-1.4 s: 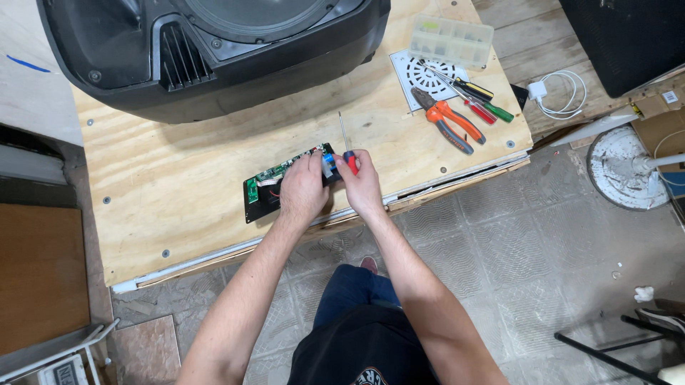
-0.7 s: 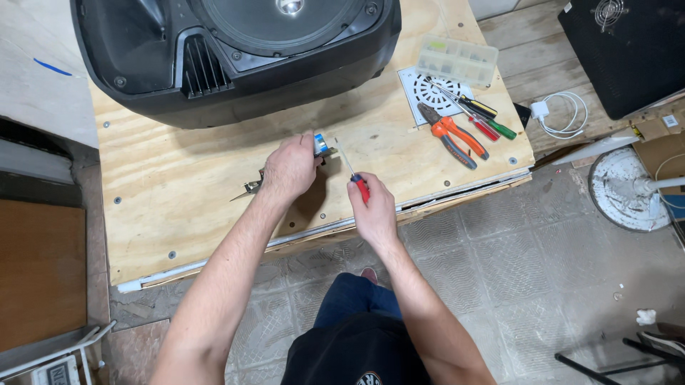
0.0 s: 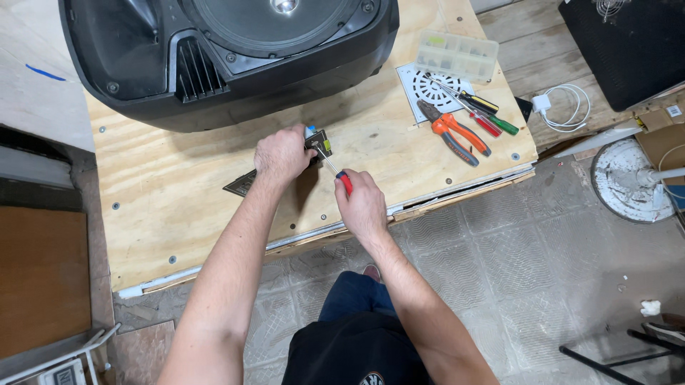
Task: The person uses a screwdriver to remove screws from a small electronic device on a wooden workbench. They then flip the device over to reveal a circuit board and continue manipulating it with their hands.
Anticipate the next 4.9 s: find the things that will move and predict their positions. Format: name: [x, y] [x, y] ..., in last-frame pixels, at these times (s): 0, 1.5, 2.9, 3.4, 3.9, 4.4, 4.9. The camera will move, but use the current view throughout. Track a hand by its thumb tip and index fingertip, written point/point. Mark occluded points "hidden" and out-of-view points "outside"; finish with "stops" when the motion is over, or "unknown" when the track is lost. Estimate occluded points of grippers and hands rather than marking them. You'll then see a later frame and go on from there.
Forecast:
right hand: [337, 182]/[343, 173] [337, 177]/[331, 180] [331, 173]/[329, 173] [334, 182]/[340, 172] [333, 182]/[338, 172] [335, 177]/[333, 176] [330, 179]/[333, 174]

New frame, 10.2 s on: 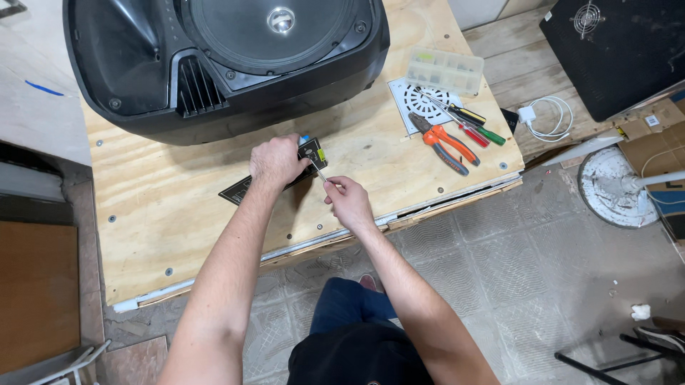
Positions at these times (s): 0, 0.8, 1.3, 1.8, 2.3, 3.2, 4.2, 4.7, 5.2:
black control panel with circuit board: [275, 173] [274, 174] [274, 173] [276, 175] [276, 174] [274, 172] [275, 174] [276, 172] [286, 183]
red and blue handled screwdriver: [324, 179] [324, 183] [324, 186] [324, 182] [325, 182] [323, 173] [328, 181] [320, 173] [359, 176]
left hand: [307, 163]/[296, 150] [305, 161]/[294, 150] [305, 161]/[295, 149] [309, 163]/[298, 151] [308, 166]/[297, 154] [307, 162]/[296, 151] [309, 164]/[297, 153] [306, 162]/[297, 151] [311, 175]/[314, 155]
right hand: [327, 185]/[326, 183] [326, 189]/[325, 187] [323, 190]/[325, 181] [327, 185]/[323, 184] [327, 192]/[330, 183] [330, 188]/[329, 178] [326, 187]/[329, 177] [322, 178]/[321, 177] [353, 188]/[354, 181]

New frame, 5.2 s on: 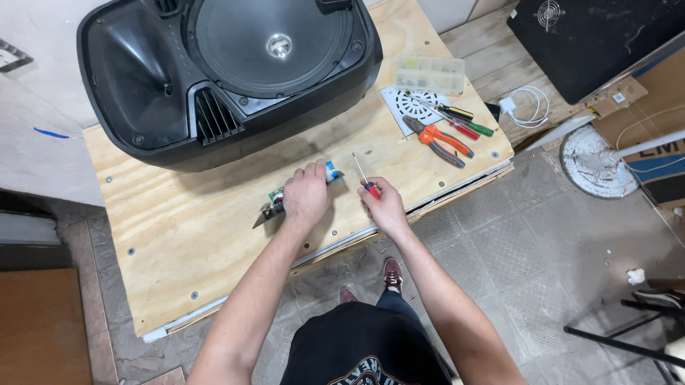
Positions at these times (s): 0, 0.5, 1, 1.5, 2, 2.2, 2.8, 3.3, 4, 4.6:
black control panel with circuit board: [298, 195] [318, 197] stops
red and blue handled screwdriver: [364, 180] [366, 172] [364, 178] [382, 192] [383, 190] [383, 191] [371, 190] [368, 187] [371, 188] [378, 186]
left hand: [320, 185]/[320, 166] [357, 210]/[345, 179] [348, 202]/[348, 188] [348, 201]/[345, 189] [349, 200]/[345, 189] [350, 200]/[345, 191] [342, 199]/[337, 191] [342, 196]/[338, 187] [343, 192]/[340, 183] [345, 197]/[339, 188]
right hand: [361, 192]/[360, 185] [364, 181]/[364, 173] [362, 186]/[361, 178] [383, 200]/[380, 189] [389, 195]/[387, 194] [388, 197]/[383, 194] [374, 193]/[372, 191] [372, 192]/[372, 190] [360, 202]/[377, 191] [374, 193]/[385, 189]

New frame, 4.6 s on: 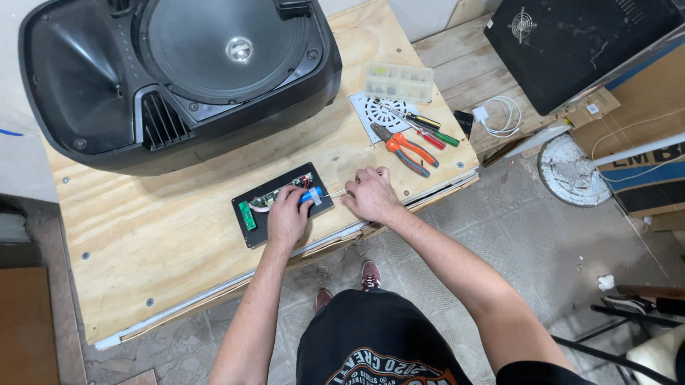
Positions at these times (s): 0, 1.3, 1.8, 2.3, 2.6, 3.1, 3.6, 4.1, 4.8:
red and blue handled screwdriver: [346, 191] [363, 156] stops
left hand: [312, 201]/[306, 192] [277, 213]/[272, 204] [271, 223]/[265, 216] [272, 226]/[267, 220] [274, 230]/[269, 223] [275, 234]/[270, 226] [270, 227]/[263, 218] [267, 215]/[252, 204] [249, 215]/[233, 213]
right hand: [341, 198]/[352, 194] [318, 187]/[318, 180] [293, 203]/[310, 181] [293, 204]/[313, 183] [293, 204]/[312, 181] [295, 204]/[318, 183] [314, 179]/[329, 173] [318, 175]/[324, 173] [316, 168]/[314, 172]

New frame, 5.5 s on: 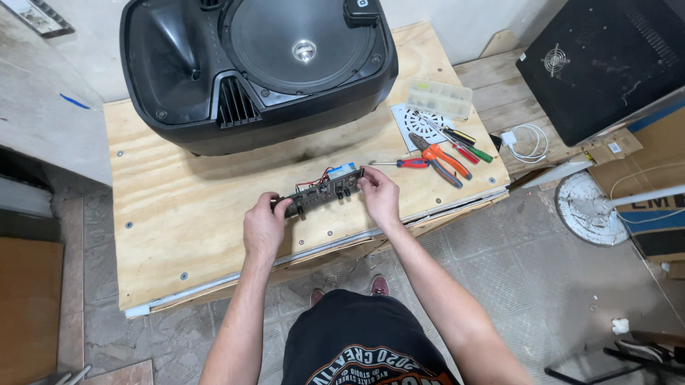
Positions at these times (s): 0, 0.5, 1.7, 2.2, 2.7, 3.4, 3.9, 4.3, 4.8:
right hand: [362, 181]/[361, 167] [354, 179]/[361, 169] [323, 195]/[366, 159] [352, 186]/[362, 166] [358, 176]/[358, 168] [359, 181]/[361, 176] [360, 191]/[362, 188] [361, 191]/[362, 188] [360, 181]/[361, 177]

